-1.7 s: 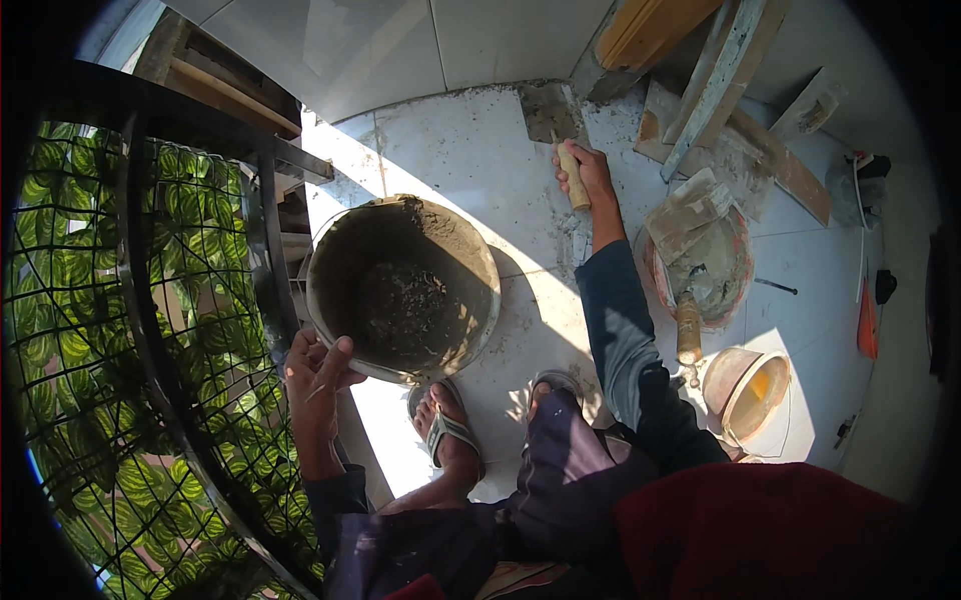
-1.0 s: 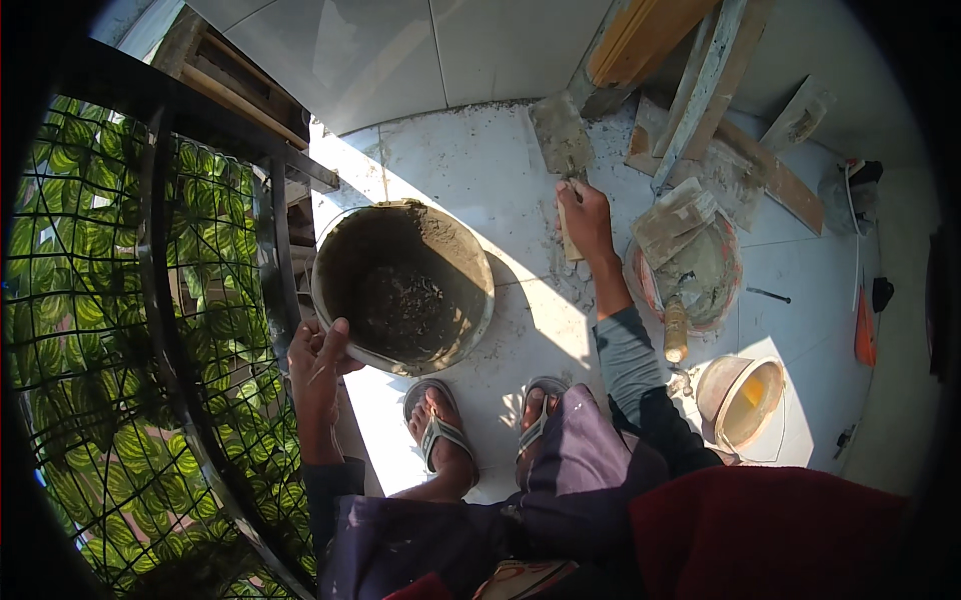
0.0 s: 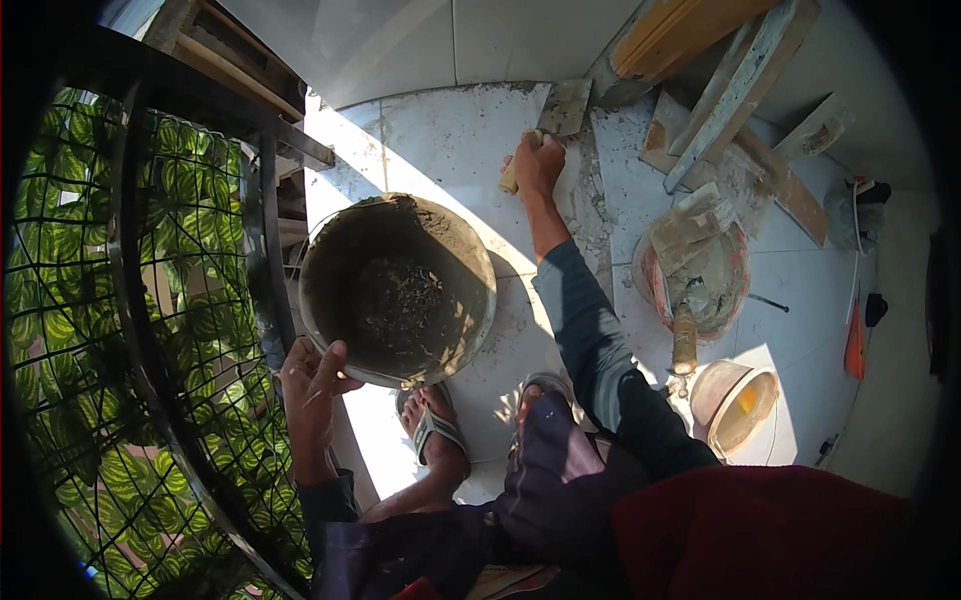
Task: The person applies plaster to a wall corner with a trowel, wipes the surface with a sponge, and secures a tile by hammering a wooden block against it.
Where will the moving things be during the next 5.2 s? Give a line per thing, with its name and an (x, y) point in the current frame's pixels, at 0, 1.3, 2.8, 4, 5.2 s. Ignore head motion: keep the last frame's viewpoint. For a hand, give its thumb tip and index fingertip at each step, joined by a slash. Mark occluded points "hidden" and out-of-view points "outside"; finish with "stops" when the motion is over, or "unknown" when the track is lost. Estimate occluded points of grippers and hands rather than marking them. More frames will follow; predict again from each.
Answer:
dark mortar bucket: (398, 289) (392, 292) (394, 328) (395, 313) (399, 317)
square-bladed trowel with wooden handle: (547, 130) (495, 177) (490, 232) (520, 217) (486, 167)
left hand: (339, 339)/(335, 353) (339, 342)/(336, 345) (328, 385)/(318, 386) (343, 368)/(337, 372) (341, 369)/(333, 377)
right hand: (527, 129)/(522, 140) (506, 174)/(496, 184) (494, 234)/(488, 245) (531, 248)/(520, 252) (510, 200)/(494, 208)

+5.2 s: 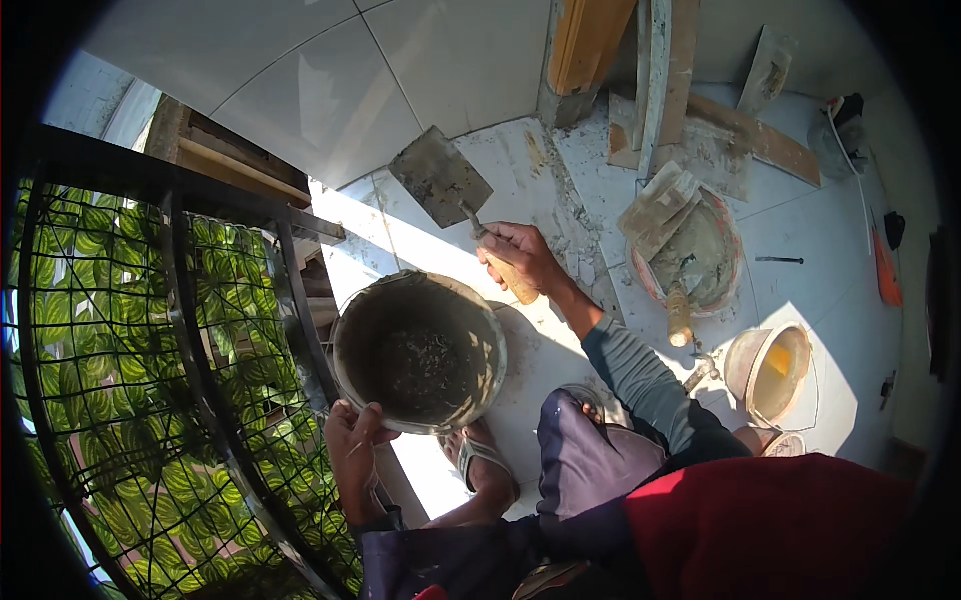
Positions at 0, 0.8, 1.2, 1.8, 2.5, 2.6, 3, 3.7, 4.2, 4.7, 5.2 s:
dark mortar bucket: (419, 352) (411, 328) stops
square-bladed trowel with wooden handle: (466, 210) (581, 169) (589, 161) (581, 154) (587, 171) (575, 175) (568, 180) (545, 173) (538, 168) (553, 152) (535, 157)
left hand: (374, 403)/(370, 411) (371, 386)/(368, 384) (368, 387)/(366, 386) (373, 384)/(371, 383) stops
right hand: (491, 233)/(482, 244) (567, 179)/(561, 187) (569, 179)/(574, 182) (554, 179)/(564, 180) (580, 171)/(575, 175) (574, 179)/(568, 183) (565, 184)/(559, 190) (551, 175)/(542, 181) (541, 171)/(535, 179) (537, 172)/(546, 175) (515, 174)/(524, 179)

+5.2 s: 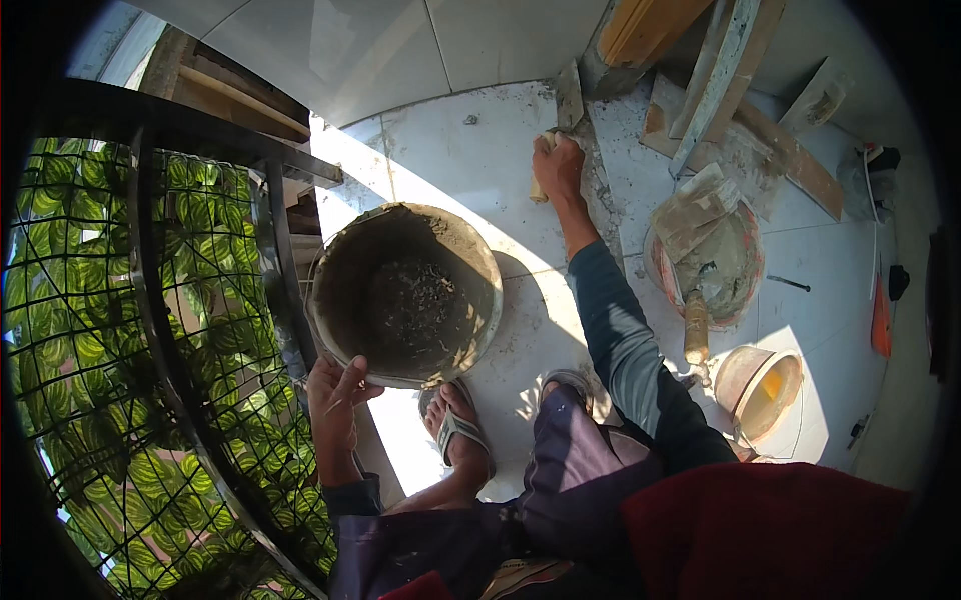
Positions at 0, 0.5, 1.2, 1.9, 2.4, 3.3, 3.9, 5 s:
dark mortar bucket: (405, 295) (403, 300) (408, 288) (429, 284) (442, 286) (437, 295) (438, 299) (443, 259)
square-bladed trowel with wooden handle: (560, 124) (563, 175) (533, 135) (531, 234) (537, 304) (468, 330) (443, 348) (471, 264)
left hand: (361, 357)/(357, 354) (360, 356)/(354, 364) (357, 340)/(351, 343) (386, 250)/(376, 241) (405, 238)/(394, 216) (390, 269)/(382, 256) (389, 284)/(381, 251) (391, 229)/(379, 209)
right hand: (536, 139)/(544, 146) (581, 173)/(566, 184) (538, 144)/(530, 152) (560, 285)/(569, 272) (541, 328)/(559, 333) (466, 328)/(477, 355) (453, 335)/(446, 357) (481, 319)/(488, 312)

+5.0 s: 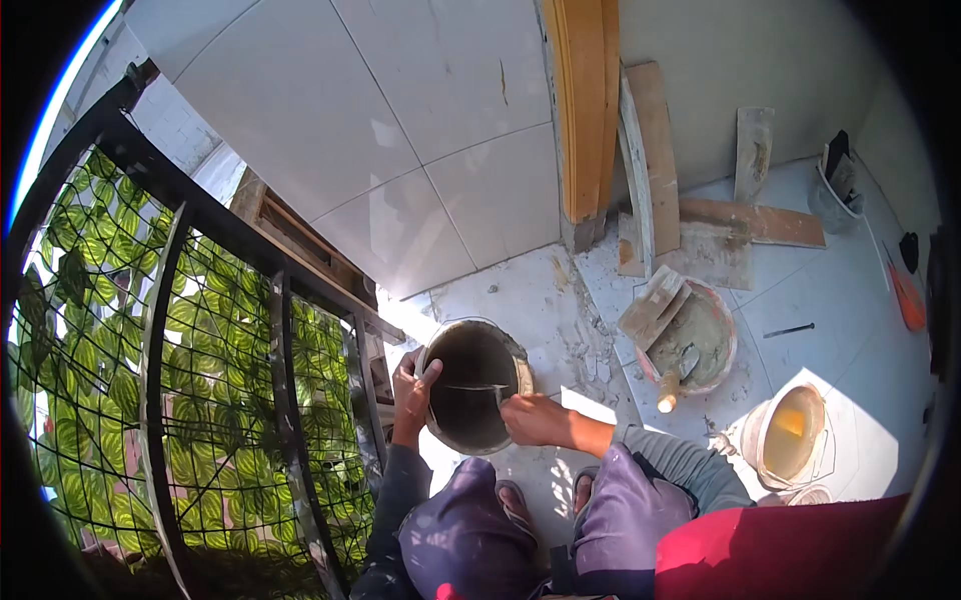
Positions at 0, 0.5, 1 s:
dark mortar bucket: (475, 385) (514, 409) (505, 423)
square-bladed trowel with wooden handle: (495, 391) (541, 403) (545, 406)
left hand: (439, 368)/(431, 358) (467, 390)/(466, 389) (431, 386)/(440, 391)
right hand: (507, 429)/(512, 425) (571, 439)/(572, 432) (579, 437)/(580, 426)

